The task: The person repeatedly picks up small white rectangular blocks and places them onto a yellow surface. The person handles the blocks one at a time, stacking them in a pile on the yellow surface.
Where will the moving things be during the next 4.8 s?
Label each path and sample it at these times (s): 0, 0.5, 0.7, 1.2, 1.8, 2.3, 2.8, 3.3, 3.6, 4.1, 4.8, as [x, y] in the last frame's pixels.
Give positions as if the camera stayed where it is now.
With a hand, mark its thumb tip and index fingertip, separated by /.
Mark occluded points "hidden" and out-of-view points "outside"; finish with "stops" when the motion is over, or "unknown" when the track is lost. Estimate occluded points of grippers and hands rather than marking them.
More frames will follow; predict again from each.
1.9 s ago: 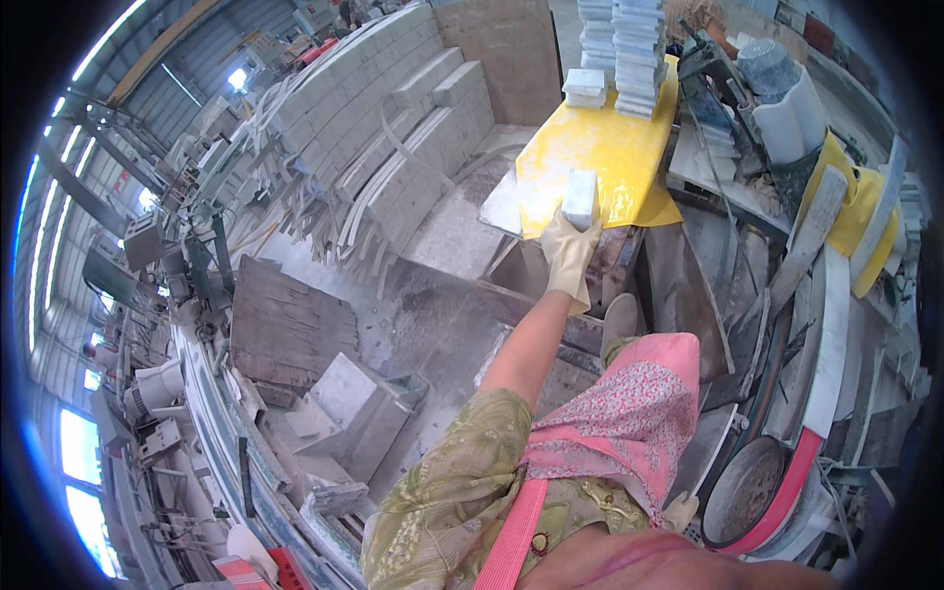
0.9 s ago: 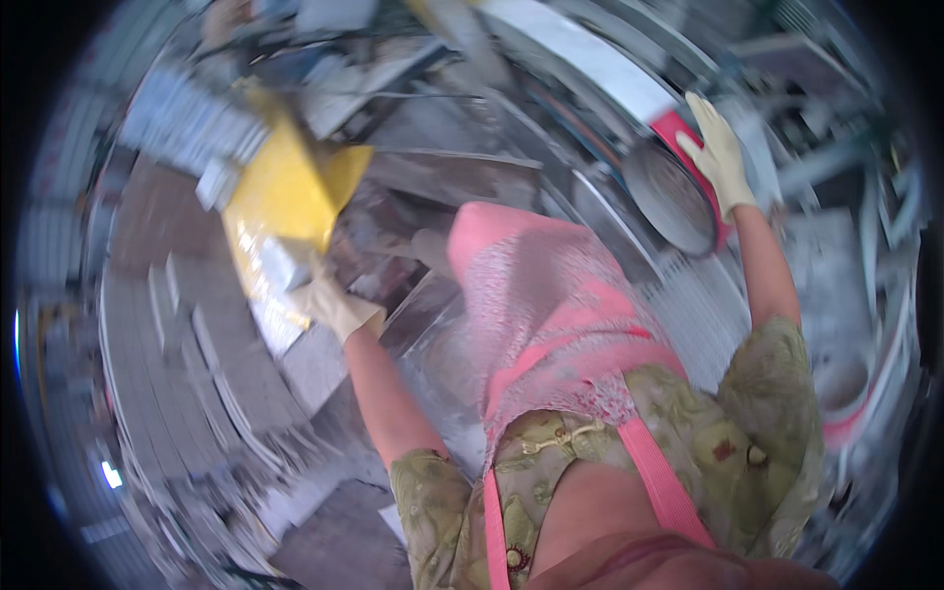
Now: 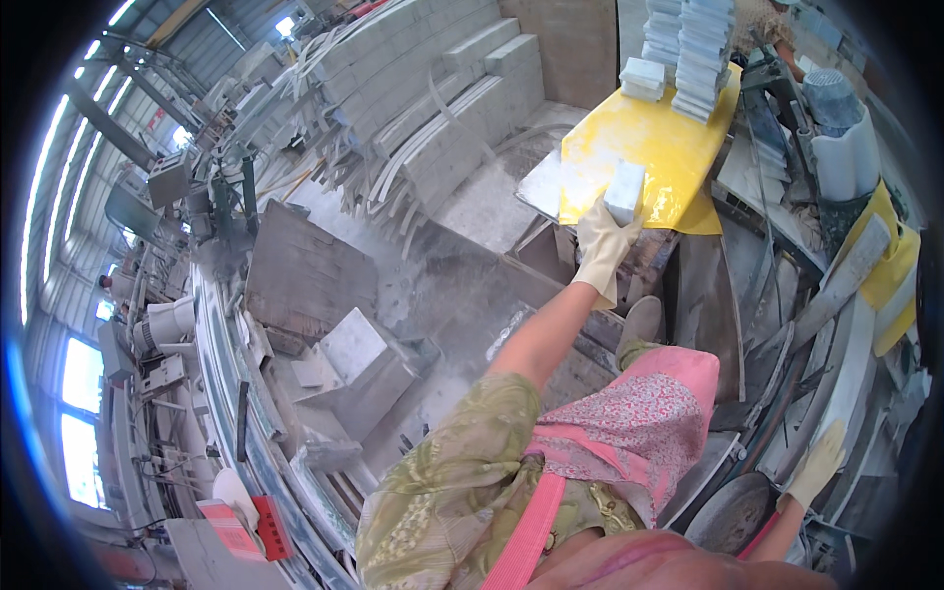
white marble tile: [833, 428] [847, 404] [822, 309] [647, 195] hidden hidden hidden hidden hidden hidden hidden
white marble tile: hidden hidden hidden [839, 396] [841, 405] [842, 411] [857, 389] [856, 360] [843, 314] [671, 200] [658, 206]
left hand: [641, 216]/[609, 197] [644, 213]/[610, 202] [647, 221]/[616, 198] [640, 165]/[616, 190] [652, 191]/[625, 178] [647, 191]/[614, 181] [652, 191]/[617, 187] [631, 201]/[624, 184] [650, 196]/[620, 187] [655, 185]/[610, 181] [649, 167]/[617, 182]
right hand: [820, 449]/[838, 421] [852, 419]/[860, 417] [841, 312]/[840, 302] [638, 182]/[641, 189] [832, 362]/[833, 352] [814, 424]/[840, 404] [839, 400]/[855, 384] [845, 382]/[856, 376] [866, 304]/[853, 309] [665, 195]/[661, 204] [642, 225]/[662, 201]

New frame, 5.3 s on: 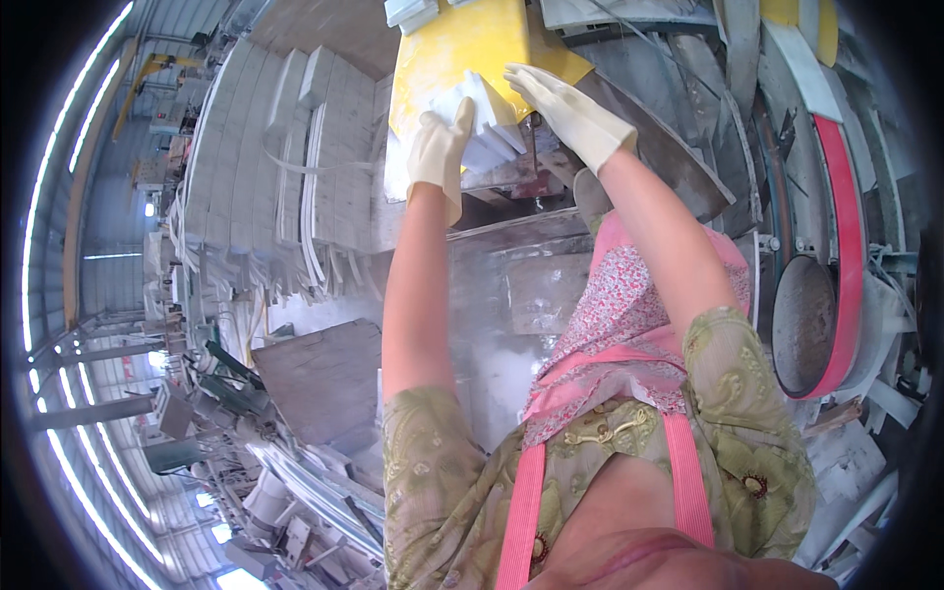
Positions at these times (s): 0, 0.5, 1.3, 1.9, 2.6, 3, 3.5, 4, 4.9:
small stack of white marble tiles: [478, 122] [477, 120] [484, 125] [476, 121] [419, 103] [401, 78] [401, 85] [400, 87] [388, 90]
left hand: [459, 131]/[464, 110] [488, 118]/[434, 111] [483, 100]/[457, 119] [492, 112]/[443, 116] [402, 98]/[411, 92] [386, 70]/[392, 74] [380, 80]/[390, 85] [377, 86]/[388, 93] [481, 111]/[482, 106]
right hand: [522, 86]/[506, 72] [477, 78]/[462, 80] [505, 115]/[503, 94] [517, 142]/[520, 118] [467, 128]/[447, 102] [416, 79]/[423, 78] [446, 106]/[442, 93] [442, 110]/[438, 95] [862, 349]/[863, 335]

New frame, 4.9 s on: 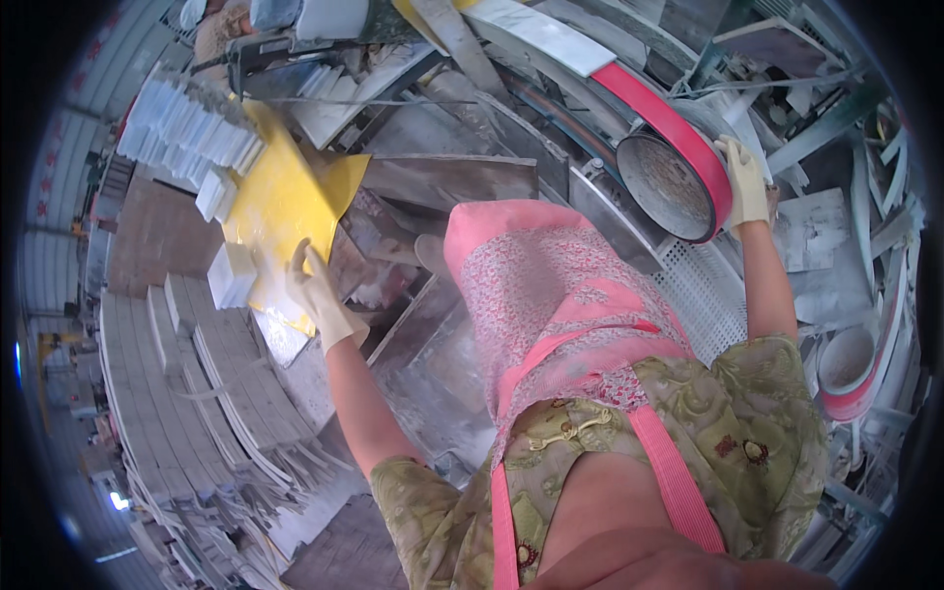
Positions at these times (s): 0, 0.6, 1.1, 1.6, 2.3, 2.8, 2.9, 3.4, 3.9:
left hand: [308, 246]/[307, 242] [355, 233]/[350, 228] [355, 237]/[350, 231] [356, 236]/[351, 231] [345, 237]/[342, 232] stops
right hand: [727, 144]/[719, 136] [621, 170]/[618, 164] [633, 240]/[636, 242] [631, 239]/[634, 239] [622, 240]/[625, 240] stops

